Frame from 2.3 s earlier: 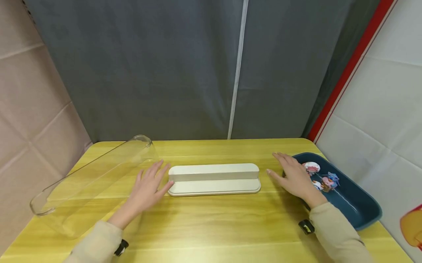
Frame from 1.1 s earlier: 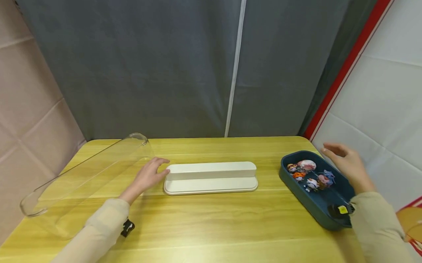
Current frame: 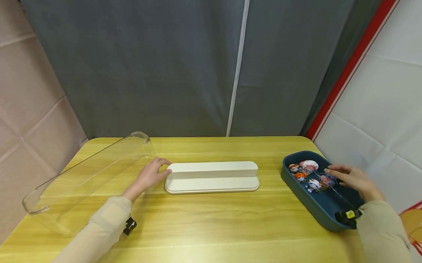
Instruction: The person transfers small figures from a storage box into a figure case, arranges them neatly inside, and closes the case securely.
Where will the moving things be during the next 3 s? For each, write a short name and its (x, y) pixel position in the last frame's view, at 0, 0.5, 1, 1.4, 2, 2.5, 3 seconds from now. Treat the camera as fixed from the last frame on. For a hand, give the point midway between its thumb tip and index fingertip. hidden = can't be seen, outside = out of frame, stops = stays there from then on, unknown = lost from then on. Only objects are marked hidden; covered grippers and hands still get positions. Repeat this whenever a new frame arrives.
blue-hatted small figure: (328, 180) (328, 180) (328, 179) (328, 179) (328, 178) (329, 172) (330, 165)
right hand: (329, 170) (328, 177) (329, 180) (329, 180) (331, 179) (332, 172) (332, 164)

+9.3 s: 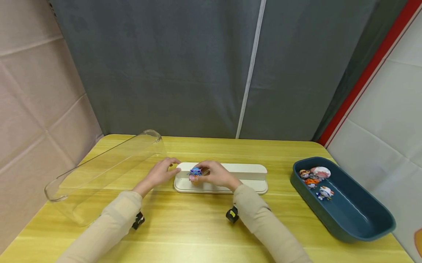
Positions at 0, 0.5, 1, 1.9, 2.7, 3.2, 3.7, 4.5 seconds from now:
right hand: (192, 176) (190, 178) (188, 178) (188, 178) (193, 176) (205, 177) (218, 181) (239, 179)

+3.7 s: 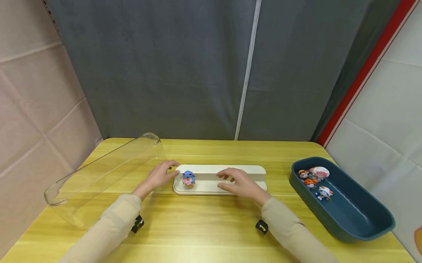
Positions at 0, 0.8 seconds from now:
right hand: (217, 182) (238, 180)

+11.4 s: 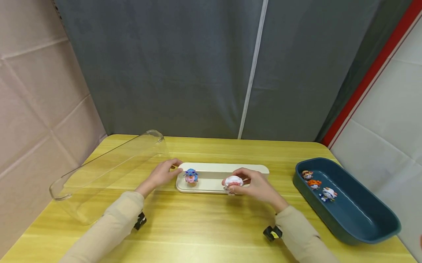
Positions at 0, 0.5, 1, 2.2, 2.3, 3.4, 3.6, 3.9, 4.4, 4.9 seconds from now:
white-and-pink small figure: (233, 183) (226, 179) (219, 178) (212, 178) stops
right hand: (231, 184) (224, 180) (216, 180) (209, 179) (209, 179) (208, 179) (209, 179) (213, 178) (222, 177) (239, 174)

